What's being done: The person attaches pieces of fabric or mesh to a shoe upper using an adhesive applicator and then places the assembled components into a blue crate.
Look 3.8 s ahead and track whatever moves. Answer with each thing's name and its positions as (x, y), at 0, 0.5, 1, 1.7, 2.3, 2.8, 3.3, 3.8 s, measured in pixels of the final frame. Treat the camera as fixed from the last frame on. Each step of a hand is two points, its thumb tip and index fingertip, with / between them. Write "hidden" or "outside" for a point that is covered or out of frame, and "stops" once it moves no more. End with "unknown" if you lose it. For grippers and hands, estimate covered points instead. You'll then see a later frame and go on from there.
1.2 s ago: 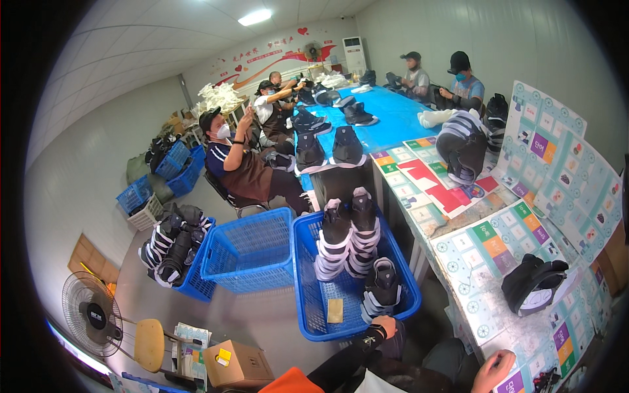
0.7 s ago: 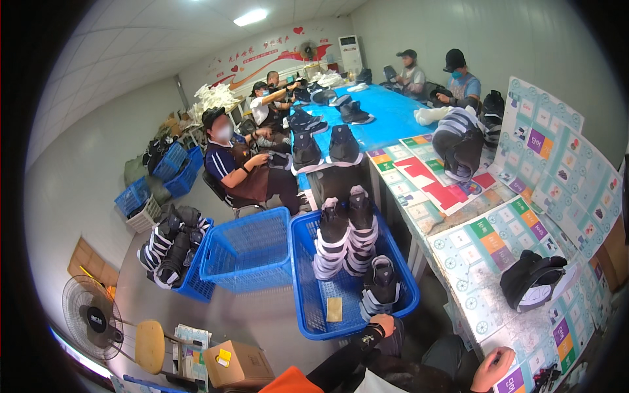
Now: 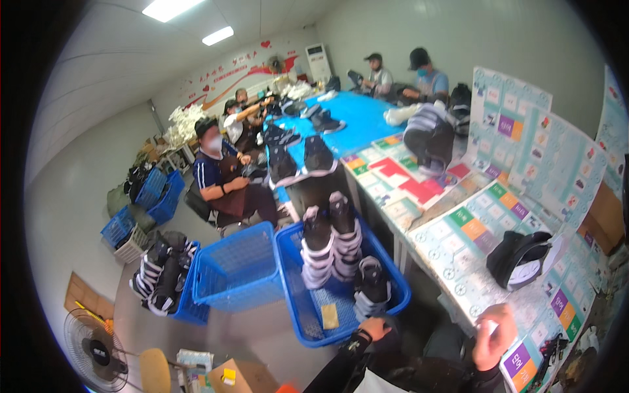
black shoe upper with pale lining: (520, 259) (520, 259) (520, 259) (508, 255) (508, 260) stops
black and red adhesive spray gun with hose: (552, 352) (552, 352) (552, 352) (553, 344) (542, 300) (534, 301) (546, 304) (531, 300)
left hand: (391, 329)/(384, 325) (372, 249)/(374, 289) (504, 254)/(489, 259) (504, 232)/(495, 238) (509, 230)/(505, 234) (505, 232)/(500, 235) (503, 231)/(501, 235) (508, 231)/(506, 231)
right hand: (486, 321)/(486, 321) (529, 345)/(529, 348) (547, 360)/(553, 358) (540, 363)/(555, 353) (537, 312)/(537, 309) (536, 313)/(534, 310) (541, 317)/(539, 312) (531, 315)/(528, 307)

